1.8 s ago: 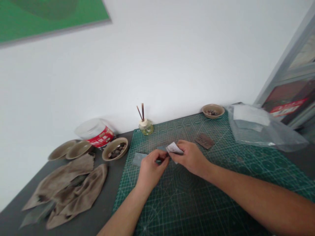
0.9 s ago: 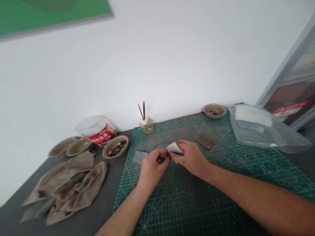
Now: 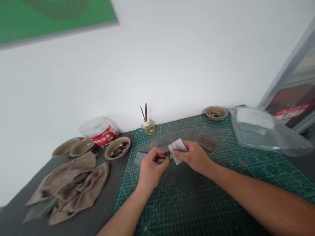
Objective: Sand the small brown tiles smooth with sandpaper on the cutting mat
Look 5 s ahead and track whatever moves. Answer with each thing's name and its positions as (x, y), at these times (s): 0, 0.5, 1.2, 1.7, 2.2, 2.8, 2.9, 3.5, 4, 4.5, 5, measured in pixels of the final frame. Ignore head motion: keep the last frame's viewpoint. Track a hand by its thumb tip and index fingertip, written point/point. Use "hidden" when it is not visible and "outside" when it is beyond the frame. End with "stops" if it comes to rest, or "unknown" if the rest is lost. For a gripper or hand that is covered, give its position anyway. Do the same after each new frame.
left hand: (169, 158)/(167, 157) (169, 159)/(167, 160) (168, 158)/(166, 158) (169, 157)/(167, 159) (166, 154)/(168, 148) (170, 157)/(169, 157) (170, 158)/(169, 159) (170, 160)/(169, 160) (169, 159)/(167, 162) stops
right hand: (174, 153)/(174, 154) (174, 153)/(172, 153) (173, 152)/(172, 151) (173, 148)/(171, 149) (175, 147)/(173, 148) (173, 153)/(172, 152) (173, 154)/(172, 153) (174, 153)/(174, 154) (172, 155)/(172, 155) (173, 153)/(173, 153) (175, 150)/(175, 150)

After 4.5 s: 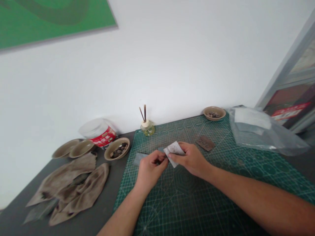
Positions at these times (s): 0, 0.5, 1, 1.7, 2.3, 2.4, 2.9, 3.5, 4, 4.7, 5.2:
white-backed sandpaper piece: (174, 153) (177, 146) (182, 163) (188, 178) (190, 174) (190, 174) stops
small brown tile: (165, 156) (166, 155) (162, 149) (188, 168) (194, 167) (195, 168) (196, 170) (196, 166) (199, 170) (198, 166) (195, 167)
left hand: (168, 160)/(166, 162) (167, 158)/(164, 162) (164, 154)/(165, 148) (190, 172)/(187, 173) (193, 184)/(194, 173) (191, 181)/(192, 172) (188, 179)/(190, 168) stops
right hand: (172, 153)/(171, 153) (174, 150)/(174, 150) (182, 164)/(177, 151) (190, 178)/(182, 162) (194, 172)/(192, 170) (194, 172)/(193, 170) (191, 174)/(192, 173) stops

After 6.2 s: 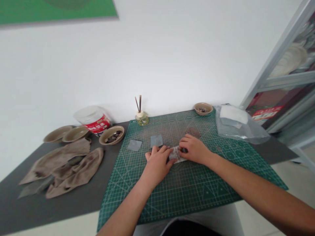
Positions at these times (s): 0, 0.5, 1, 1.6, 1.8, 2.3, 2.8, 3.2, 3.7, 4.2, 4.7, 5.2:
white-backed sandpaper piece: (176, 155) (176, 155) (174, 156) (178, 158) (178, 157) (175, 158) (172, 145) (170, 135) (171, 130) (171, 131) (167, 135) (168, 136)
small brown tile: (183, 150) (180, 150) (180, 152) (166, 153) (158, 151) (147, 136) (154, 132) (153, 133) (157, 135) (161, 137) stops
left hand: (175, 160)/(175, 151) (175, 160)/(176, 151) (175, 160)/(175, 151) (167, 156)/(166, 156) (160, 155)/(159, 156) (149, 139)/(147, 140) (156, 133)/(155, 133) (154, 135)/(154, 134) (159, 139)/(158, 134) (162, 141)/(162, 137) (162, 142)/(160, 141) (162, 141)/(160, 142)
right hand: (178, 153)/(180, 153) (176, 153)/(178, 153) (176, 155)/(178, 154) (175, 158)/(173, 144) (177, 160)/(173, 144) (174, 166)/(172, 151) (174, 151)/(172, 143) (172, 140)/(173, 139) (166, 134)/(166, 131) (166, 135)/(167, 134) (166, 140)/(166, 140) (164, 140)/(162, 139)

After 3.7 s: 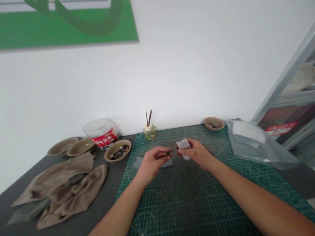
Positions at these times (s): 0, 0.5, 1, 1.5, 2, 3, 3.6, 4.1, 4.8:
white-backed sandpaper piece: (184, 147) (184, 150) (180, 153) (181, 155) (181, 157) (180, 159) (180, 155) (173, 155) (173, 158)
small brown tile: (169, 153) (173, 155) (171, 157) (172, 157) (172, 158) (173, 159) (172, 157) (169, 157) (167, 158)
left hand: (171, 158)/(170, 152) (174, 160)/(174, 155) (175, 162)/(172, 160) (175, 161)/(172, 162) (175, 161)/(174, 159) (175, 165)/(175, 163) (174, 160)/(171, 158) (173, 160)/(170, 160) (171, 158)/(167, 160)
right hand: (179, 152)/(178, 148) (179, 154)/(180, 152) (179, 160)/(179, 160) (178, 160)/(174, 159) (178, 162)/(173, 159) (179, 164)/(172, 161) (179, 157)/(173, 153) (177, 160)/(170, 153) (178, 161)/(171, 152)

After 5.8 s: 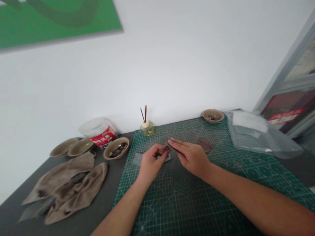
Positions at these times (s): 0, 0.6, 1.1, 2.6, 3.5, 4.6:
white-backed sandpaper piece: (174, 148) (171, 152) (173, 148) (190, 168) (193, 169) (188, 170)
small brown tile: (167, 149) (164, 152) (166, 147) (175, 157) (196, 160) (189, 170)
left hand: (168, 153)/(166, 153) (166, 153)/(165, 157) (167, 152)/(163, 157) (176, 160)/(174, 162) (188, 178)/(191, 172) (187, 177)/(189, 170)
right hand: (179, 152)/(168, 143) (176, 157)/(164, 145) (176, 154)/(166, 142) (187, 172)/(186, 154) (195, 164)/(192, 158) (191, 176)/(190, 177)

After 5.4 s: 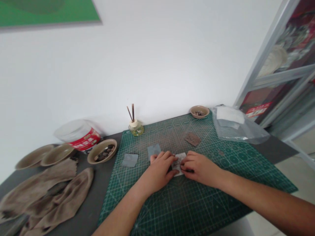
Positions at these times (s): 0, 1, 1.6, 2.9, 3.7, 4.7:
white-backed sandpaper piece: (179, 164) (180, 164) (178, 165) (181, 170) (178, 148) (156, 153)
small brown tile: (183, 165) (183, 159) (182, 164) (152, 147) (143, 143) (138, 145)
left hand: (177, 172)/(180, 162) (178, 173)/(180, 161) (178, 173)/(180, 162) (153, 151)/(154, 149) (145, 145)/(144, 144) (141, 145)/(140, 147)
right hand: (183, 172)/(183, 174) (182, 166)/(184, 167) (182, 170)/(182, 170) (182, 174)/(179, 161) (182, 151)/(179, 150) (156, 155)/(156, 153)

